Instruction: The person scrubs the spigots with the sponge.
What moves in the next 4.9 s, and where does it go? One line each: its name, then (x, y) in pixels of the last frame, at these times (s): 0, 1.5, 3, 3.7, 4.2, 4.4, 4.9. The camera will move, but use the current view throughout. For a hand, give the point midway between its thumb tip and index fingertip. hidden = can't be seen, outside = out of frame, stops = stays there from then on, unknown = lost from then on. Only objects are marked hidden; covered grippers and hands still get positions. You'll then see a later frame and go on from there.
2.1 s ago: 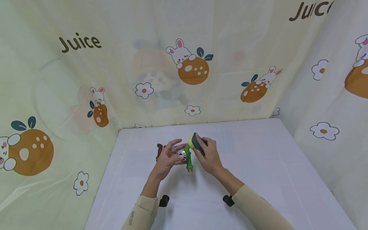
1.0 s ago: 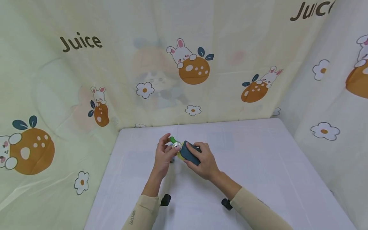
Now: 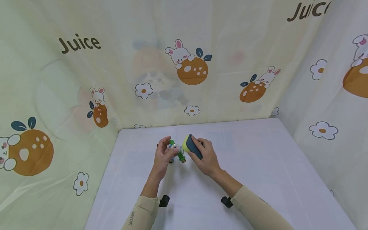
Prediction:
green spigot: (178, 151) (179, 152) (185, 159) (185, 158) (185, 157) (184, 157) (179, 155)
left hand: (181, 142) (187, 147) (193, 153) (193, 154) (192, 153) (192, 152) (187, 149)

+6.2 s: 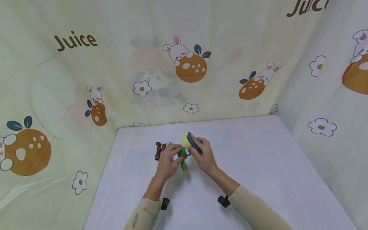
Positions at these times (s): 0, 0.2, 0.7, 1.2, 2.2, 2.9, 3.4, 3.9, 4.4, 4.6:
green spigot: (184, 157) (183, 157) (175, 163) (169, 172) (170, 176) stops
blue spigot: (171, 144) (171, 144) (171, 144) (171, 144) (171, 144) (171, 144) (171, 144) (171, 144) (181, 150) (182, 152)
left hand: (192, 151) (191, 152) (184, 159) (178, 168) (180, 172) (178, 161) (183, 148) (185, 146) stops

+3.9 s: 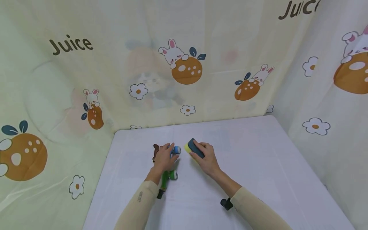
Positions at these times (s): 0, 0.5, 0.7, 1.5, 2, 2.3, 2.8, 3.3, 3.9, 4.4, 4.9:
blue spigot: (175, 150) (176, 150) (176, 152) (177, 154) (175, 154) (180, 154) (183, 151) (185, 155) stops
left hand: (183, 148) (184, 148) (185, 149) (184, 152) (183, 149) (188, 146) (188, 139) stops

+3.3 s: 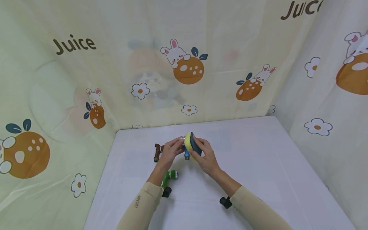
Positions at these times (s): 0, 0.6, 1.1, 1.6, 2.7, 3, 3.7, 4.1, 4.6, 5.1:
yellow and dark blue sponge: (193, 144) (193, 143) (193, 143) (193, 142) (197, 142) (200, 142) (203, 141) (196, 145) stops
left hand: (191, 137) (191, 137) (191, 137) (192, 137) (194, 140) (194, 142) (195, 144) (192, 142) (193, 143) (195, 146)
right hand: (197, 143) (197, 143) (196, 142) (198, 142) (200, 141) (202, 141) (207, 138) (200, 143) (197, 144) (197, 143)

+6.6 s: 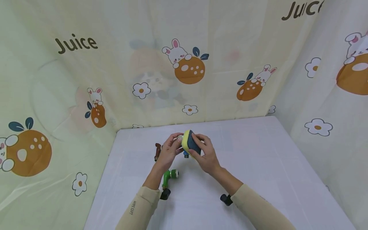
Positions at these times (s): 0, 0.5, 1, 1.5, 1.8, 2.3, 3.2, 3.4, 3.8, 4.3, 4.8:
yellow and dark blue sponge: (191, 142) (191, 142) (192, 142) (196, 141) (199, 140) (202, 140) (189, 146) (189, 145) (192, 146) (193, 147) (192, 150)
blue spigot: (185, 151) (186, 154) (187, 154) (186, 148) (187, 148) (189, 148) (181, 138) (181, 139) stops
right hand: (196, 142) (195, 143) (195, 142) (198, 142) (200, 140) (203, 137) (193, 145) (193, 145) (193, 144) (195, 144) (194, 148)

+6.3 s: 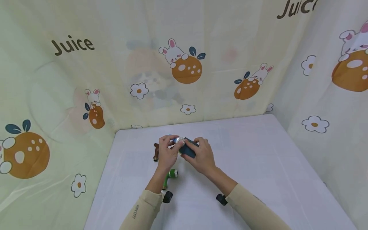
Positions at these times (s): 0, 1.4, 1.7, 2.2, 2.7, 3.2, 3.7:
right hand: (190, 147) (191, 142) (193, 141) (194, 141) (194, 141) (191, 142) (193, 138)

